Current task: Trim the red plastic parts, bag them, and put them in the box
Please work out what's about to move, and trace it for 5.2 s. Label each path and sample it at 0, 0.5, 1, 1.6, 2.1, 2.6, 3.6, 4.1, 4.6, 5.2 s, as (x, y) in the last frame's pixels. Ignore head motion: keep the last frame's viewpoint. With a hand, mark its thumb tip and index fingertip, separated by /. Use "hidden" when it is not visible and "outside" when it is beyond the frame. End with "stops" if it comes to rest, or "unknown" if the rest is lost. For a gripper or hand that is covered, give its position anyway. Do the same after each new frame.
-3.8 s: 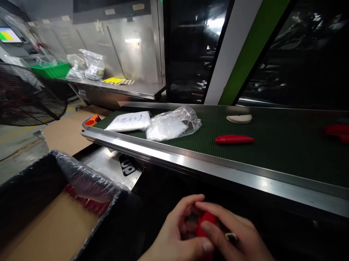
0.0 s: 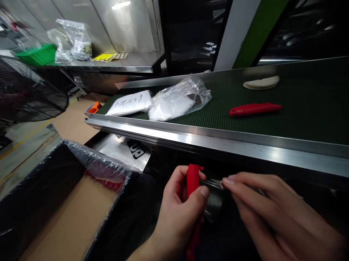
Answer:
red plastic housing: (193, 207) (202, 209) (207, 222) (209, 221) (217, 227) (197, 245) (197, 250) (188, 197) (185, 195) (159, 185)
cream-handled trimming knife: (240, 187) (247, 188) (275, 164) (256, 202) (245, 181) (258, 201) (251, 191) (232, 212) (216, 230) (289, 123)
left hand: (209, 184)/(202, 178) (222, 197)/(212, 189) (234, 231)/(220, 216) (216, 213)/(232, 213) (223, 231)/(228, 231) (196, 201)/(219, 226) (201, 204)/(236, 240) (178, 166)/(193, 165) (175, 163)/(188, 160) (158, 165)/(165, 163)
right hand: (246, 203)/(226, 188) (245, 200)/(223, 183) (272, 189)/(261, 171) (255, 216)/(235, 205) (260, 204)/(245, 188) (256, 213)/(227, 204) (272, 208)/(255, 191) unknown

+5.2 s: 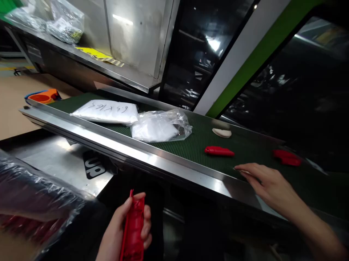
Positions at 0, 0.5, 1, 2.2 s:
red plastic housing: (134, 228) (132, 225) (130, 221) (198, 248)
cream-handled trimming knife: (245, 173) (243, 176) (240, 178) (240, 178)
small clear plastic bag: hidden hidden (169, 159) (170, 230)
right hand: (244, 175)/(236, 171) (166, 132)/(169, 133) (169, 159)/(174, 169) outside

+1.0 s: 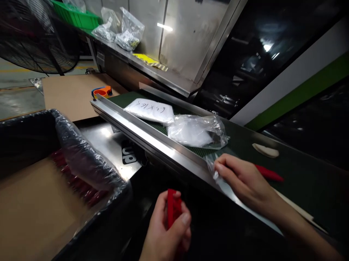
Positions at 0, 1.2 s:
red plastic housing: (173, 212) outside
small clear plastic bag: (214, 165) (201, 234)
left hand: (189, 209)/(177, 195) (194, 226)/(190, 227)
right hand: (215, 165)/(217, 176) outside

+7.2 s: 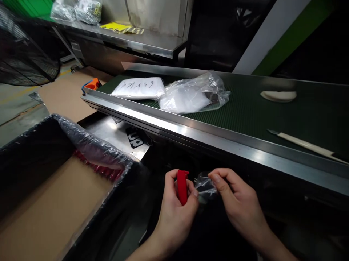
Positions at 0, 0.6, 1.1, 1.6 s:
red plastic housing: (182, 187) (245, 198) (219, 206) (207, 185)
small clear plastic bag: (204, 186) (203, 184) (206, 188) (201, 179)
left hand: (196, 188)/(185, 179) (195, 185)/(194, 184) (204, 186)/(202, 191) (204, 198)/(212, 200)
right hand: (215, 177)/(211, 180) (271, 231)/(272, 222) (253, 240)/(229, 225) (227, 213)/(223, 205)

